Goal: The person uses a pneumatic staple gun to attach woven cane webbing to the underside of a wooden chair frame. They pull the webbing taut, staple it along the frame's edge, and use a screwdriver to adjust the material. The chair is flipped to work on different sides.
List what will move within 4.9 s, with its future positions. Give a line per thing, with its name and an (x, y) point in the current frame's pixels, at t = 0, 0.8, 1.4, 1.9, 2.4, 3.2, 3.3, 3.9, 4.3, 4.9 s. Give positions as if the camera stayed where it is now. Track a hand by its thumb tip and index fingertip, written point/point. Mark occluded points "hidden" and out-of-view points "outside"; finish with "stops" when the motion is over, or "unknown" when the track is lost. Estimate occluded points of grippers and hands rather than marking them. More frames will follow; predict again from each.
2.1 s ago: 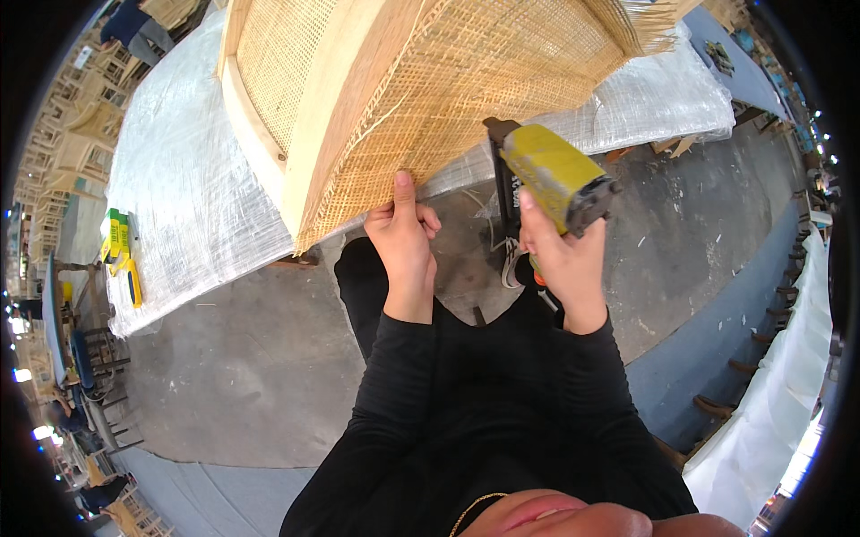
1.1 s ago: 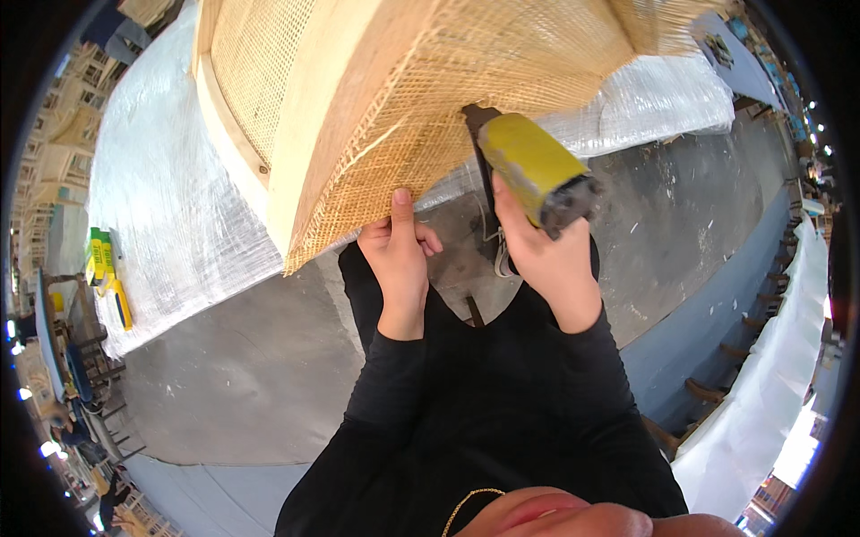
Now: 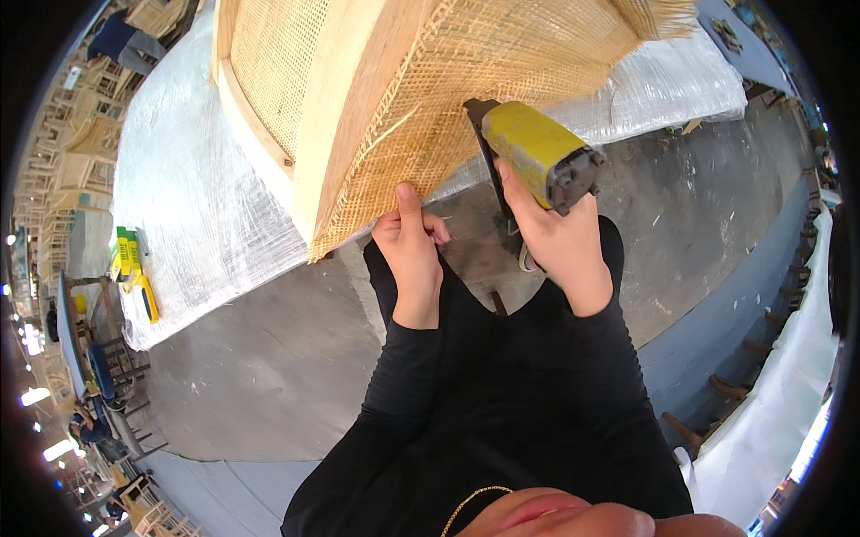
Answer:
yellow pneumatic staple gun: (532, 154) (591, 187) (667, 220) (564, 182) (558, 163) (543, 183) (534, 172) (534, 160) (530, 153) (539, 159)
left hand: (402, 185)/(428, 223) (377, 252)/(370, 247) (417, 226)/(354, 190) (409, 148)/(313, 96) (393, 196)/(328, 169) (407, 188)/(424, 196) (408, 183)/(428, 209) (412, 186)/(431, 202) (411, 185)/(429, 200) (418, 187)/(435, 199)
right hand: (503, 190)/(498, 178) (571, 201)/(563, 186) (652, 202)/(645, 209) (533, 207)/(536, 187) (525, 190)/(531, 171) (514, 199)/(521, 186) (501, 193)/(510, 178) (497, 175)/(498, 162) (494, 174)/(498, 156) (503, 185)/(507, 164)

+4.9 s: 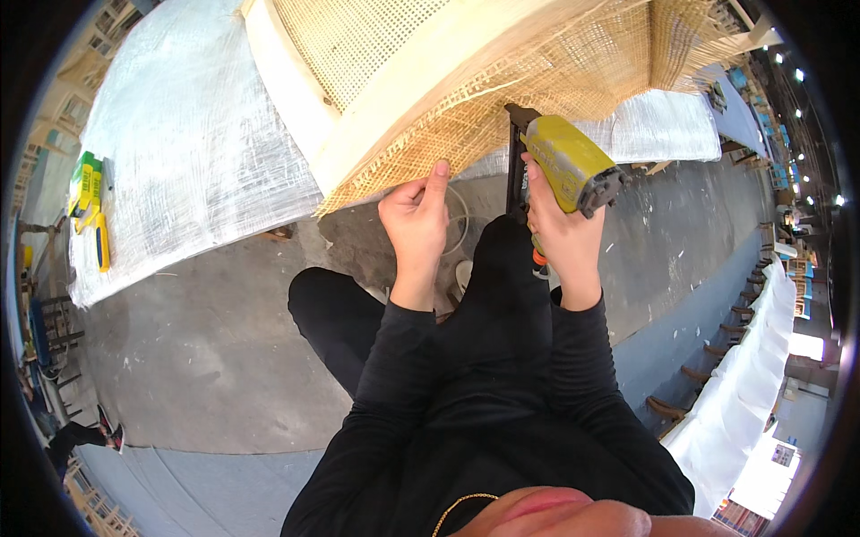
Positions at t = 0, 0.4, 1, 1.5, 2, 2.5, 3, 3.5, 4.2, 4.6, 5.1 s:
yellow pneumatic staple gun: (566, 161) (570, 165) (555, 154) (548, 156) (545, 155) (538, 166) (536, 159) (519, 162) (517, 179) (519, 179) (517, 191)
left hand: (440, 164)/(449, 181) (441, 167)/(448, 181) (439, 166)/(447, 180) (442, 162)/(447, 176) (441, 165)/(448, 177) (443, 167)/(448, 179) (443, 162)/(448, 174) (441, 166)/(446, 179) (444, 167)/(449, 177) (447, 170)/(455, 182) (400, 155)/(347, 117)
right hand: (530, 176)/(534, 160) (535, 176)/(537, 160) (524, 166)/(525, 157) (519, 171)/(519, 156) (510, 179)/(512, 165) (507, 180)/(504, 167) (502, 180)/(503, 166) (491, 185)/(496, 168) (482, 194)/(489, 178) (483, 202)/(486, 188) (487, 212)/(492, 196)

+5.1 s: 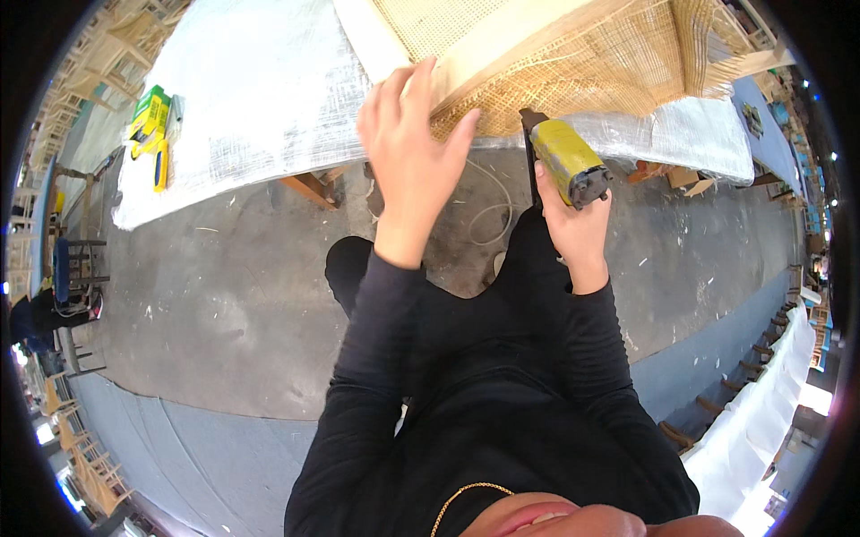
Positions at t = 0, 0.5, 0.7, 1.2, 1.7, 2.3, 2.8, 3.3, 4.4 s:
yellow pneumatic staple gun: (566, 160) (555, 144) (552, 144) (549, 136) (548, 141) (540, 143) (529, 142) (519, 146) (485, 152)
left hand: (471, 113)/(432, 73) (488, 108)/(438, 55) (488, 108)/(438, 56) (488, 108)/(443, 60) (491, 108)/(442, 61) (488, 107)/(440, 56) (484, 111)/(443, 60) (476, 112)/(445, 61) (449, 118)/(440, 55)
right hand: (539, 175)/(544, 162) (532, 157)/(539, 149) (528, 156)/(535, 146) (524, 148)/(529, 137) (523, 151)/(529, 135) (514, 157)/(521, 148) (507, 163)/(514, 158) (498, 164)/(507, 159) (476, 184)/(483, 158)

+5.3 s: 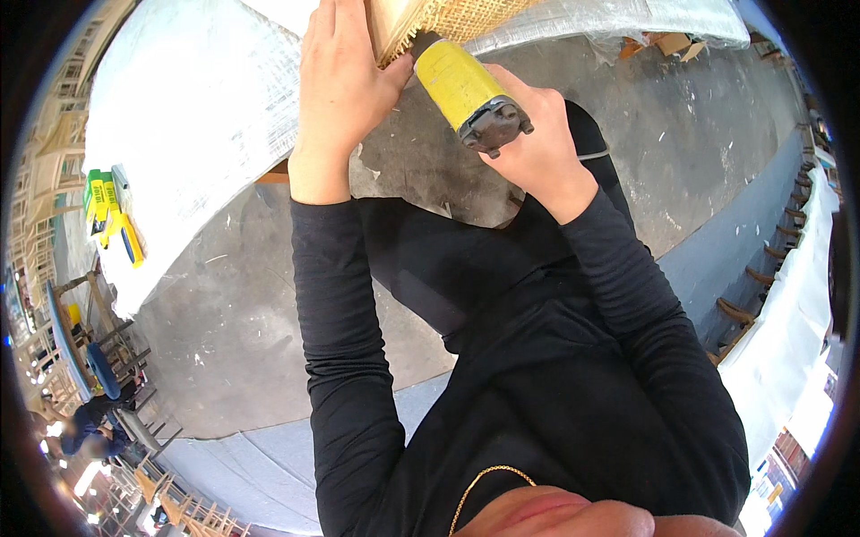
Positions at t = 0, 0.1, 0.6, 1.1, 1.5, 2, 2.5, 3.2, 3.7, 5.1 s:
wooden chair with cane webbing: (423, 13) (423, 13) (423, 13) (423, 13) (423, 13) (423, 13) (423, 13) (423, 13) (423, 13) outside
yellow pneumatic staple gun: (464, 91) (465, 90) (454, 91) (456, 101) (451, 91) (449, 105) (464, 130) (446, 113) (428, 97) (666, 79)
left hand: (403, 45)/outside (407, 45)/outside (393, 59)/outside (388, 57)/outside (391, 55)/outside (387, 59)/outside (384, 64)/outside (387, 57)/outside (392, 54)/outside (392, 37)/(317, 10)
right hand: (474, 129)/(470, 72) (477, 131)/(471, 72) (474, 128)/(464, 72) (475, 137)/(464, 80) (477, 128)/(466, 73) (465, 135)/(459, 85) (470, 156)/(468, 100) (460, 141)/(452, 86) (454, 132)/(445, 83) (654, 80)/(661, 74)

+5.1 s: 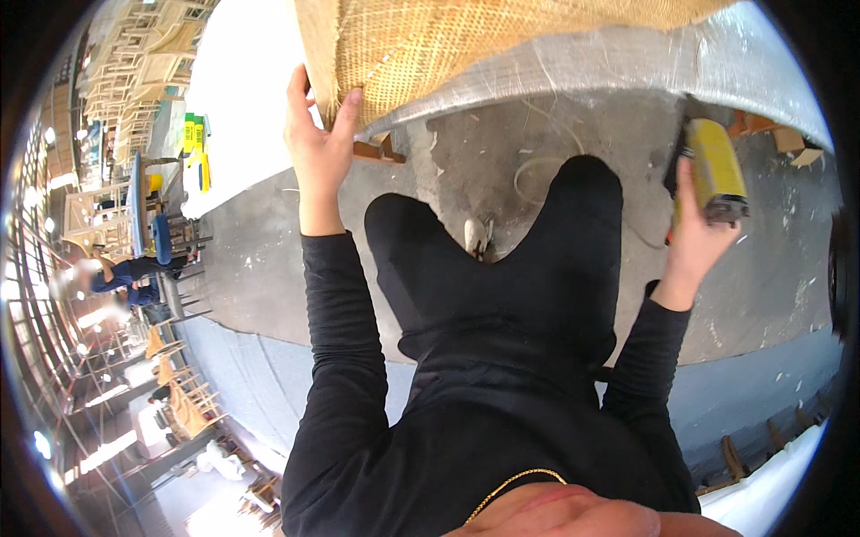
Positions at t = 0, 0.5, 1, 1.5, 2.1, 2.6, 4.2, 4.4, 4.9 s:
wooden chair with cane webbing: (430, 34) outside outside outside outside outside hidden hidden hidden
left hand: (358, 92)/(306, 68) (360, 89)/(309, 74) outside (374, 66)/(353, 54) (406, 279)/(396, 269) (314, 150)/(317, 144) (291, 37)/(315, 40) (84, 109)/(94, 97) unknown

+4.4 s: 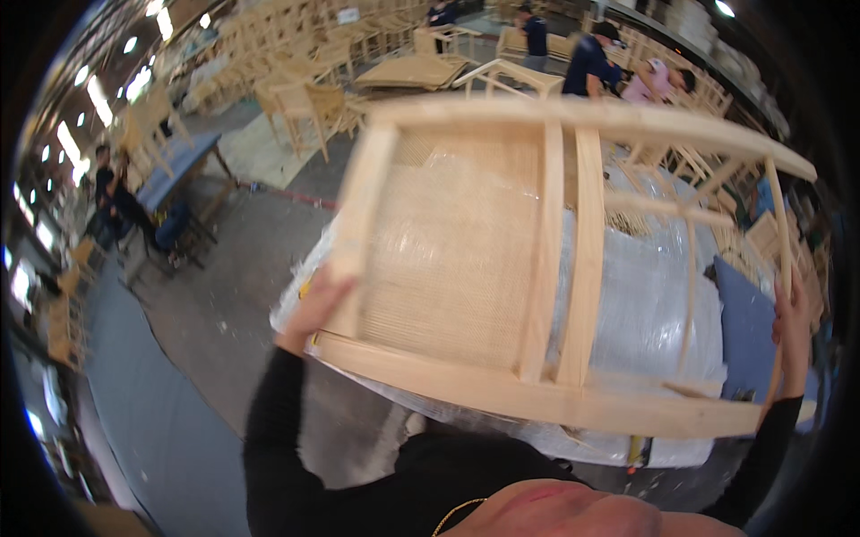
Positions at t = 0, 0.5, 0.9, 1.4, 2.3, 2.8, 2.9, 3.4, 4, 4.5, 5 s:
wooden chair with cane webbing: (537, 268) (472, 136) (612, 189) (622, 192) (605, 260) stops
yellow-handled screwdriver: (321, 332) (321, 332) (321, 332) (321, 332) (321, 332) (321, 332) (321, 332) (326, 322) (385, 390) (570, 379) (610, 371)
right hand: (778, 289)/(784, 272) (608, 305)/(611, 296) (614, 330)/(595, 307) (567, 318)/(616, 295) (658, 377)/(681, 376) (665, 329)/(664, 319) (656, 340)/(654, 333) (514, 482)/(524, 463) (568, 435)/(592, 420) (693, 327)/(738, 323) (678, 319)/(704, 296)

